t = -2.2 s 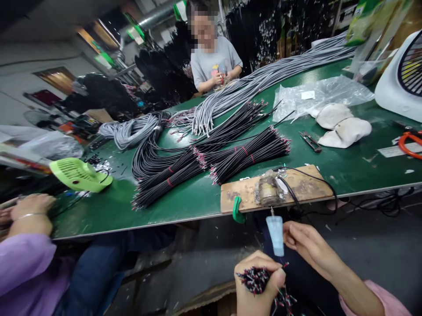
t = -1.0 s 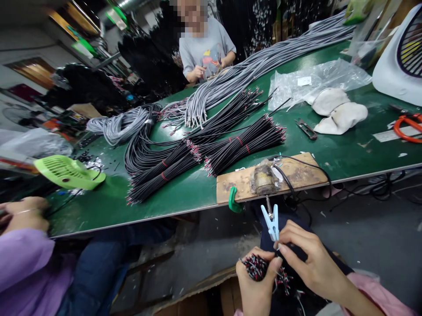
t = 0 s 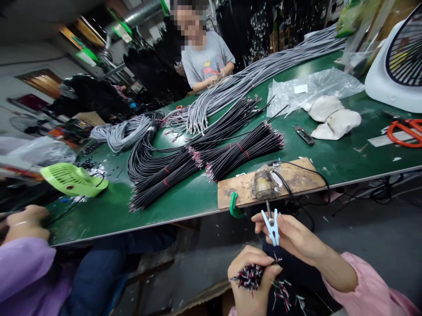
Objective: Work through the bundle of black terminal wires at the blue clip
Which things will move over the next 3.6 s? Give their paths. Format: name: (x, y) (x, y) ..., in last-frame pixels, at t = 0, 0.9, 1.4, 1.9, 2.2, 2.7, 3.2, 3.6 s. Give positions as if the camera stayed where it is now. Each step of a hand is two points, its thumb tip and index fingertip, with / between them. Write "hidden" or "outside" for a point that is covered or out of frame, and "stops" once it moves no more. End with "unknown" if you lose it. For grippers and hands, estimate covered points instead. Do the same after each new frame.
bundle of black terminal wires: (253, 277) (254, 271) (266, 266) (265, 277) (262, 272) (259, 273) (258, 273) (255, 277)
right hand: (275, 218)/(261, 227) (282, 215)/(274, 229) (272, 261)/(277, 267) (279, 254)/(278, 265) (278, 254)/(281, 265) (276, 256)/(275, 263) (275, 258)/(273, 262) (279, 232)/(274, 247)

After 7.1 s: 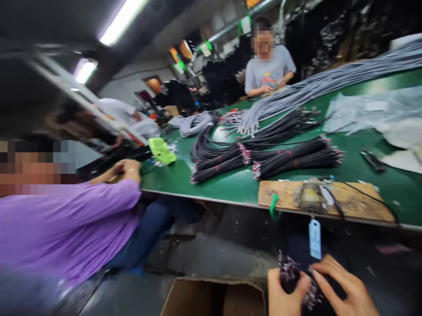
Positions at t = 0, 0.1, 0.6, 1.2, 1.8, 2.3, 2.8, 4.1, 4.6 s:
bundle of black terminal wires: (291, 276) (282, 270) (289, 277) (288, 272) (288, 264) (289, 268) (294, 275) (291, 261) (291, 271)
left hand: (308, 278)/(297, 274) (300, 271)/(289, 272) (304, 276)/(292, 275) (310, 276)/(302, 282) (315, 265)/(309, 266) (311, 268)/(302, 278) (315, 278)/(300, 277) (318, 264)/(311, 263) (311, 272)/(301, 280)
right hand: (315, 279)/(312, 277) (315, 270)/(309, 274) (315, 266)/(310, 262) (317, 264)/(316, 275) (319, 224)/(308, 243) (322, 244)/(317, 250) (318, 265)/(323, 278) (325, 225)/(308, 242) (318, 256)/(317, 266)

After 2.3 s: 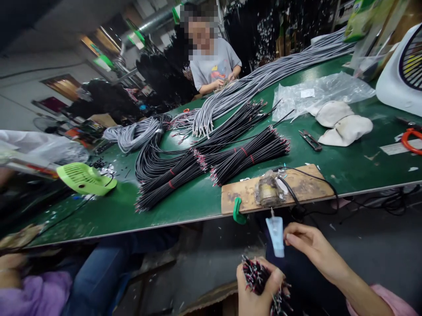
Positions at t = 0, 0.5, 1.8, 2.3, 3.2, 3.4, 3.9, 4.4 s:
bundle of black terminal wires: (258, 276) (265, 279) (256, 271) (261, 277) (264, 282) (262, 281) (263, 284) (256, 286)
left hand: (277, 268)/(273, 279) (284, 273)/(273, 275) (282, 262)/(276, 264) (279, 270)/(273, 280) (279, 270)/(273, 275) (278, 269)/(273, 274) (275, 271)/(269, 274) (282, 275)/(277, 276)
right hand: (285, 235)/(283, 241) (284, 260)/(290, 271) (281, 221)/(270, 241) (282, 252)/(284, 260) (285, 260)/(282, 268) (286, 257)/(285, 267) (285, 264)/(284, 273) (276, 219)/(270, 238)

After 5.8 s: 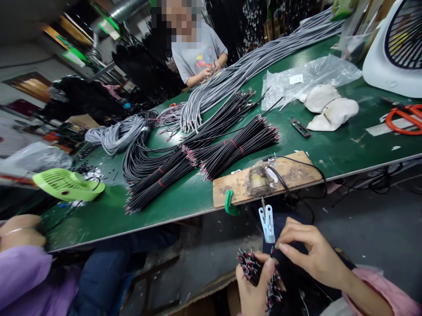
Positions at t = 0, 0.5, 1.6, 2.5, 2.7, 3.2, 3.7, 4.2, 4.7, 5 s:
bundle of black terminal wires: (254, 268) (260, 276) (255, 273) (250, 264) (257, 265) (255, 269) (258, 271) (253, 270) (255, 273) (247, 272)
left hand: (270, 257)/(264, 266) (277, 258)/(277, 266) (274, 264)/(273, 268) (269, 254)/(267, 261) (270, 257)/(263, 264) (270, 256)/(263, 261) (273, 260)/(266, 262) (271, 260)/(265, 266) (275, 263)/(271, 266) (270, 256)/(265, 262)
right hand: (278, 245)/(279, 256) (280, 252)/(283, 261) (277, 241)/(277, 249) (276, 217)/(271, 228) (270, 245)/(274, 253) (277, 249)/(279, 260) (278, 249)/(274, 258) (274, 249)/(270, 255) (273, 250)/(273, 256) (262, 214)/(260, 230)

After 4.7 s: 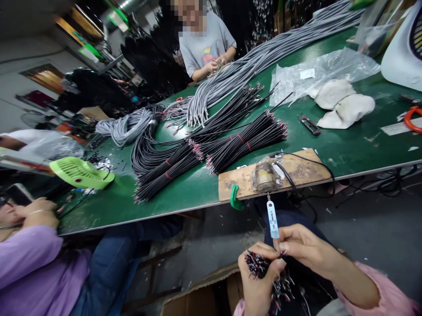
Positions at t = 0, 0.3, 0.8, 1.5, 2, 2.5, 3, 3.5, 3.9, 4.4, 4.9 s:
bundle of black terminal wires: (259, 266) (251, 265) (255, 254) (262, 261) (260, 264) (262, 266) (253, 256) (260, 259) (262, 262) (262, 264) (259, 262)
left hand: (279, 258)/(274, 260) (274, 251)/(269, 256) (277, 244)/(275, 246) (278, 250)/(271, 255) (278, 256)/(272, 264) (279, 257)/(276, 262) (273, 244)/(273, 249) (275, 251)/(269, 257) (279, 250)/(272, 255) (275, 254)/(273, 266) (274, 255)/(271, 264)
right hand: (278, 245)/(277, 251) (269, 209)/(266, 225) (283, 200)/(269, 217) (281, 240)/(283, 249) (286, 244)/(280, 248) (282, 247)/(281, 256) (277, 207)/(264, 221) (277, 237)/(277, 242) (278, 239)/(282, 249) (283, 245)/(280, 252) (280, 237)/(278, 246)

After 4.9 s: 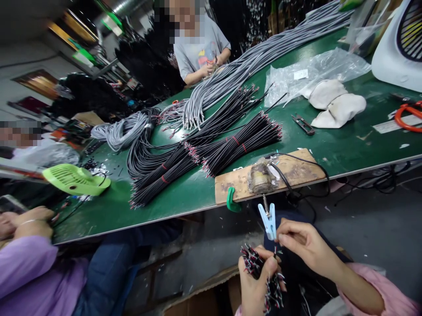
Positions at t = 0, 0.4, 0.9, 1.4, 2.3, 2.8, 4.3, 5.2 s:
bundle of black terminal wires: (256, 264) (256, 262) (251, 268) (250, 258) (264, 253) (264, 259) (262, 271) (252, 274)
left hand: (271, 257)/(269, 266) (271, 252)/(267, 263) (274, 261)/(272, 262) (274, 244)/(273, 248) (283, 250)/(276, 255) (279, 257)/(271, 256) (277, 258)/(276, 264) (273, 263)/(271, 264)
right hand: (277, 238)/(275, 247) (276, 250)/(274, 248) (274, 226)/(270, 236) (271, 210)/(261, 222) (274, 242)/(276, 252) (277, 247)/(281, 257) (289, 260)/(279, 253) (275, 219)/(264, 228)

